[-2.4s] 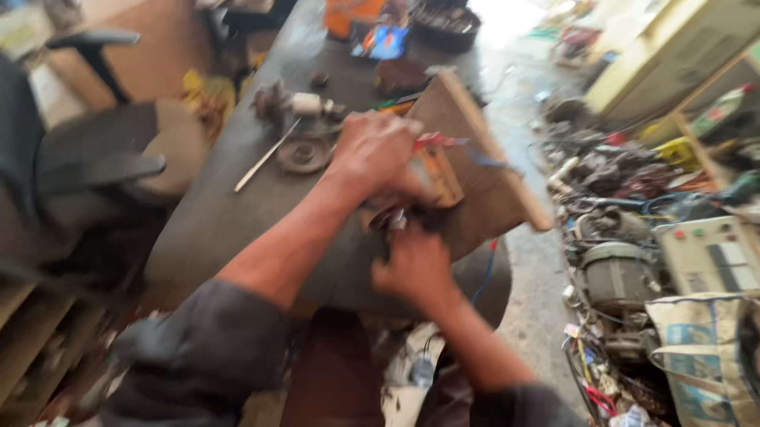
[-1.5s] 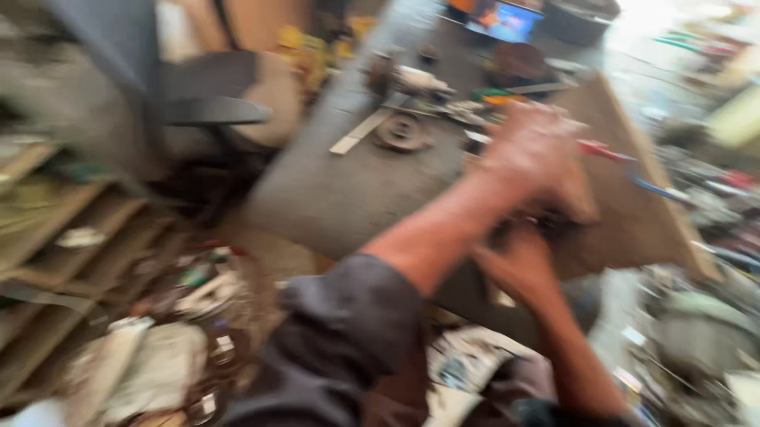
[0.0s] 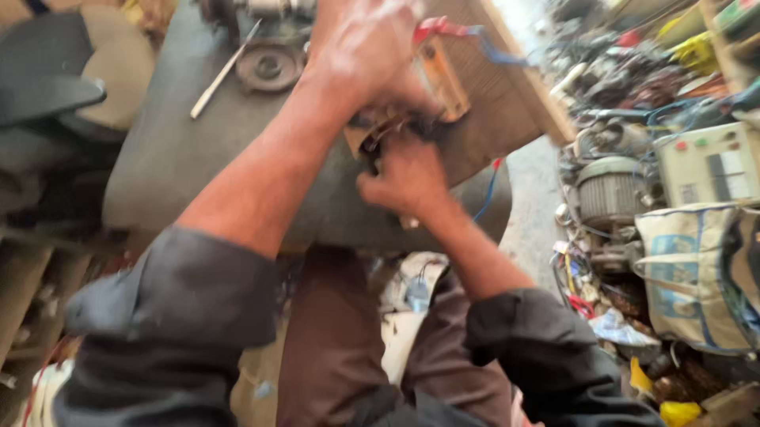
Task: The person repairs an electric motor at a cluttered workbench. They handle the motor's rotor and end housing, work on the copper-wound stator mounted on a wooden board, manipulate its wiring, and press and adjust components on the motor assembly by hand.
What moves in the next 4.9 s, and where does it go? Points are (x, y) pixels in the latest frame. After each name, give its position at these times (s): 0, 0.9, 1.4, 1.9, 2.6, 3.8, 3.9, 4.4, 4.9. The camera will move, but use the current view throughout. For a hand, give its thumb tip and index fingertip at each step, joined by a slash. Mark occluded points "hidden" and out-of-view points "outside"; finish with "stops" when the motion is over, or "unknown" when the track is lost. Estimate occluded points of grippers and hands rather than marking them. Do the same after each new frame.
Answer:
motor stator mounted on wooden board: (457, 89) (454, 81) (457, 76) (456, 81) (460, 73) (461, 68) (464, 70) (458, 85) (454, 114)
small rolled piece of sandpaper: hidden (388, 148) (397, 141) (387, 148) hidden (391, 132) (394, 129) (391, 127) (379, 137)
left hand: (437, 110)/(396, 50) (436, 108)/(399, 35) (439, 114)/(402, 37) (436, 117)/(398, 52) (432, 105)/(394, 36) (439, 110)/(401, 33) (436, 105)/(396, 33) (433, 107)/(385, 32) (437, 111)/(412, 92)
right hand: (369, 190)/(388, 158) (387, 186)/(387, 142) (362, 186)/(384, 125) (384, 188)/(389, 160) (364, 187)/(386, 155) (381, 180)/(391, 139) (375, 184)/(391, 146) (363, 189)/(384, 136) (378, 183)/(380, 143)

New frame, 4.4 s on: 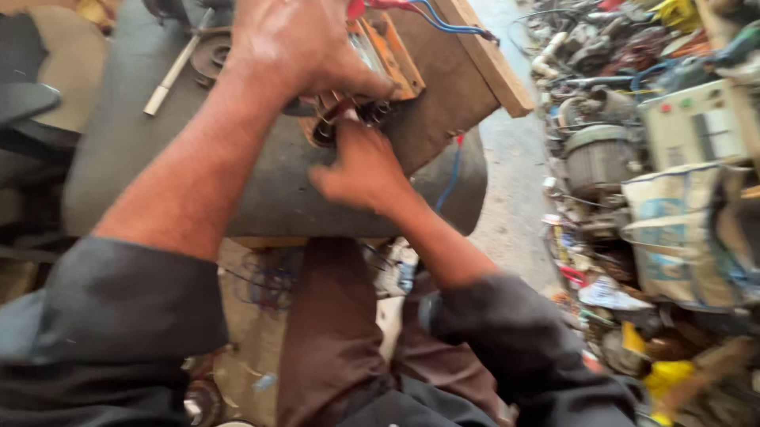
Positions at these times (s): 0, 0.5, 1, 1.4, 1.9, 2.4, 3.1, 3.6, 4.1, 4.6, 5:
motor stator mounted on wooden board: (406, 65) (406, 95) (393, 112) (362, 107) (327, 111) (294, 109) (309, 120) (312, 116) (310, 112) stops
small rolled piece of sandpaper: (347, 113) (337, 124) (328, 134) (321, 142) (294, 149) (277, 163) hidden hidden hidden hidden hidden
left hand: (383, 90)/(328, 16) (386, 93)/(363, 76) (350, 101)/(320, 94) (337, 110)/(299, 101) (310, 115)/(289, 87) (268, 135)/(236, 95) (296, 162)/(255, 125) (309, 153)/(268, 106) (306, 156)/(269, 108) (303, 158)/(264, 112) (299, 158)/(260, 117)
right hand: (324, 177)/(342, 123) (341, 170)/(338, 130) (305, 172)/(318, 138) (291, 190)/(315, 129) (278, 202)/(291, 139) (272, 218)/(273, 161) (305, 219)/(310, 198) (309, 209)/(316, 183) (308, 211)/(313, 180) (306, 214)/(312, 188) (312, 209)/(314, 183)

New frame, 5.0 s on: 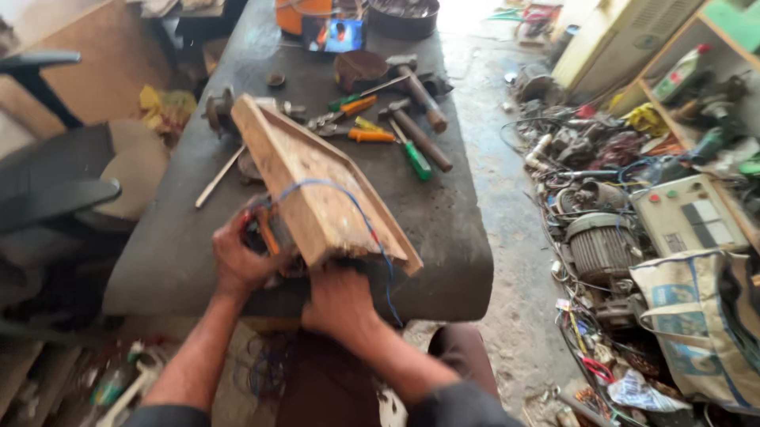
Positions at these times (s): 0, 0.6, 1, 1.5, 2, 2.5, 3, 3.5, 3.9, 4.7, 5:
right hand: (309, 295)/(313, 269) (316, 291)/(315, 275) (312, 296)/(314, 250) (298, 304)/(308, 261) (313, 299)/(311, 280) (309, 288)/(308, 263) (300, 293)/(305, 262) (299, 300)/(306, 271) (315, 280)/(317, 272) (303, 296)/(308, 268) (309, 295)/(314, 269)

